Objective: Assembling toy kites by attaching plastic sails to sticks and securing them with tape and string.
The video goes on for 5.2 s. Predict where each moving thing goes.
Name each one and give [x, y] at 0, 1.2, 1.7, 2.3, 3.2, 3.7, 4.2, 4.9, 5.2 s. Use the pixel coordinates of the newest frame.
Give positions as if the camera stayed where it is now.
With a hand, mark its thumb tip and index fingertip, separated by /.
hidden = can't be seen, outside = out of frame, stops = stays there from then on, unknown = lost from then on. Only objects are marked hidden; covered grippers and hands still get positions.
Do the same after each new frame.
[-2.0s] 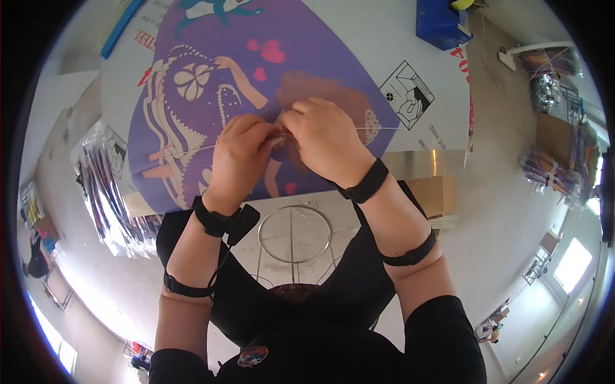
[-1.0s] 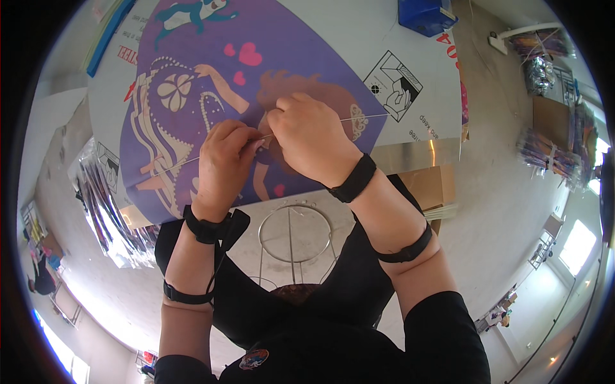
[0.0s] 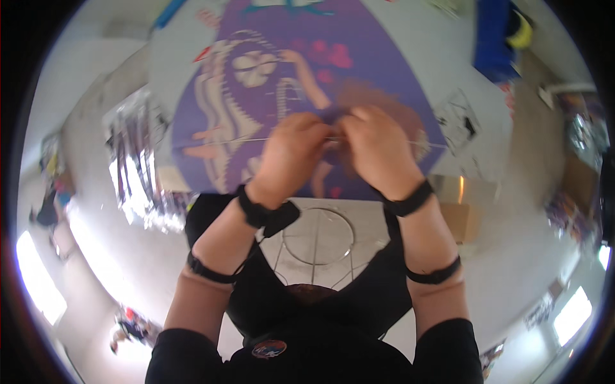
thin pale kite stick: [329, 139] [323, 137] [330, 131] [293, 138] stops
thin pale kite stick: hidden hidden hidden hidden hidden [153, 8] [227, 39] [476, 189] [477, 183]
left hand: [325, 144]/[328, 135] [323, 142]/[325, 130] [320, 130]/[314, 127] [183, 74]/[183, 79] [161, 15]/[163, 16] [126, 50]/[128, 49] [212, 272]/[216, 264] [413, 266]/[415, 258] [416, 260]/[418, 252]
right hand: [349, 139]/[352, 137] [356, 136]/[357, 134] [355, 132]/[355, 127] [364, 100]/[364, 93] [353, 104]/[354, 96] [351, 99]/[350, 90] [429, 130]/[426, 123] [478, 266]/[478, 262] [478, 265]/[479, 262]

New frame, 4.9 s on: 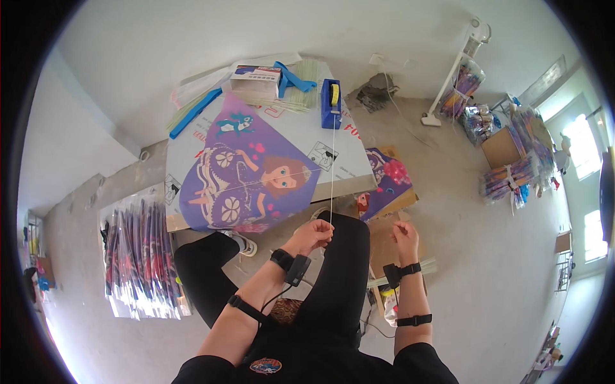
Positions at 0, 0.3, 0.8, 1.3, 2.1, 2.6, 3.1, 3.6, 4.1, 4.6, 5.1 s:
thin pale kite stick: [332, 168] [334, 167] [334, 171] [335, 167] [337, 169] [336, 167] [336, 168] [335, 167] [261, 158] hidden hidden
long strip of clear tape: hidden hidden hidden hidden [341, 111] [341, 124] [339, 177] [338, 173] [341, 197] [338, 187] [337, 197]
left hand: [332, 233]/[332, 230] [333, 230]/[333, 227] [335, 236]/[336, 233] [335, 238]/[335, 236] [335, 241]/[336, 238] [336, 237]/[336, 235] [336, 232]/[336, 229] [335, 231]/[336, 227] [266, 225]/[267, 223] [166, 174]/[167, 174] [162, 154]/[162, 153]
right hand: [395, 226]/[394, 225] [397, 227]/[396, 225] [387, 209]/[386, 208] [361, 140]/[360, 143] [339, 109]/[341, 112] [340, 135]/[342, 139] [339, 232]/[336, 236] [336, 234]/[332, 237] [345, 234]/[343, 235] [340, 238]/[339, 239] [336, 244]/[334, 244]

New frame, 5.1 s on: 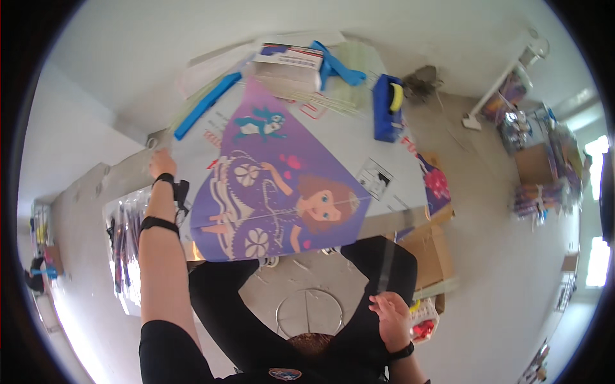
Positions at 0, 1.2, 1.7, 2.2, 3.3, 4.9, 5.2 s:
long strip of clear tape: [390, 242] [387, 221] [376, 221] [305, 247] [287, 210] stops
left hand: [167, 156]/[167, 154] [392, 124]/[388, 130] [369, 124]/[365, 126] [157, 225]/[155, 221] [194, 221]/[194, 220] [210, 224]/[209, 222] [212, 225]/[212, 223]
right hand: [383, 299]/[380, 299] [381, 304]/[378, 303] [376, 305]/[374, 306] [400, 260]/[401, 258] [383, 194]/[381, 190] [385, 190]/[386, 190] [386, 190]/[388, 191]

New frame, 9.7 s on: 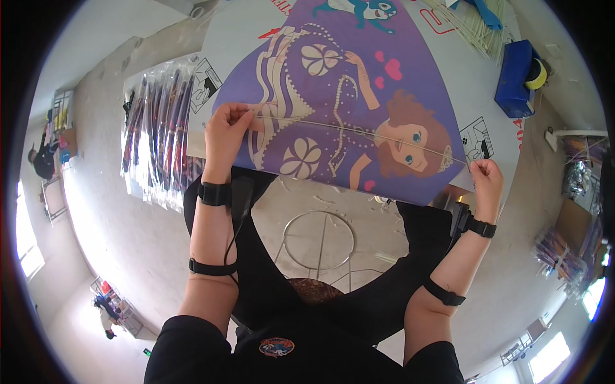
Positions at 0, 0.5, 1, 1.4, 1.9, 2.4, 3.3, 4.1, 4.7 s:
purple princess kite sail: [343, 104] [343, 104] [343, 104] [343, 104] [343, 104] [343, 104] [339, 103] [230, 146] [311, 65]
thin pale kite stick: [340, 128] [340, 128] [340, 128] [340, 128] [340, 128] [340, 128] [339, 127] [316, 174] [327, 175]
long strip of clear tape: [363, 132] [365, 132] [366, 133] [364, 132] [367, 131] [364, 129] [362, 124] [349, 140] [331, 173]
left hand: [249, 113]/[246, 109] [252, 113]/[250, 109] [254, 113]/[247, 109] [244, 110]/[242, 103] [442, 183]/[455, 160] [424, 179]/[435, 148] [229, 136]/[202, 132] unknown
right hand: [474, 163]/[474, 165] [473, 164]/[475, 166] [473, 163]/[474, 166] [470, 162]/[472, 163] [467, 160]/[469, 162] [469, 160]/[470, 161] [469, 158]/[471, 159] [377, 214]/[379, 212] [343, 202]/[344, 202]

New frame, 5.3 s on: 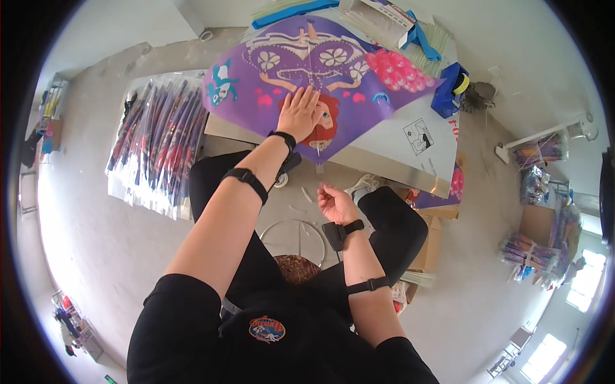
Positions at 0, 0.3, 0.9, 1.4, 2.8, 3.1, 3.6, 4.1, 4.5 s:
purple princess kite sail: [310, 82] [313, 74] [307, 72] hidden hidden [308, 74] [308, 72] stops
long strip of clear tape: [319, 158] [319, 145] [313, 108] [311, 104] [313, 104] [312, 103] [311, 94] stops
left hand: [320, 112]/[317, 92] [319, 113]/[317, 91] [307, 117]/[305, 94] unknown
right hand: [327, 186]/[325, 186] [330, 192]/[334, 186] [322, 164]/[321, 156] [321, 157]/[324, 154] [320, 153]/[323, 148] [317, 153]/[323, 145] [319, 151]/[326, 146] [329, 149]/[331, 145] [436, 129]/[436, 130]

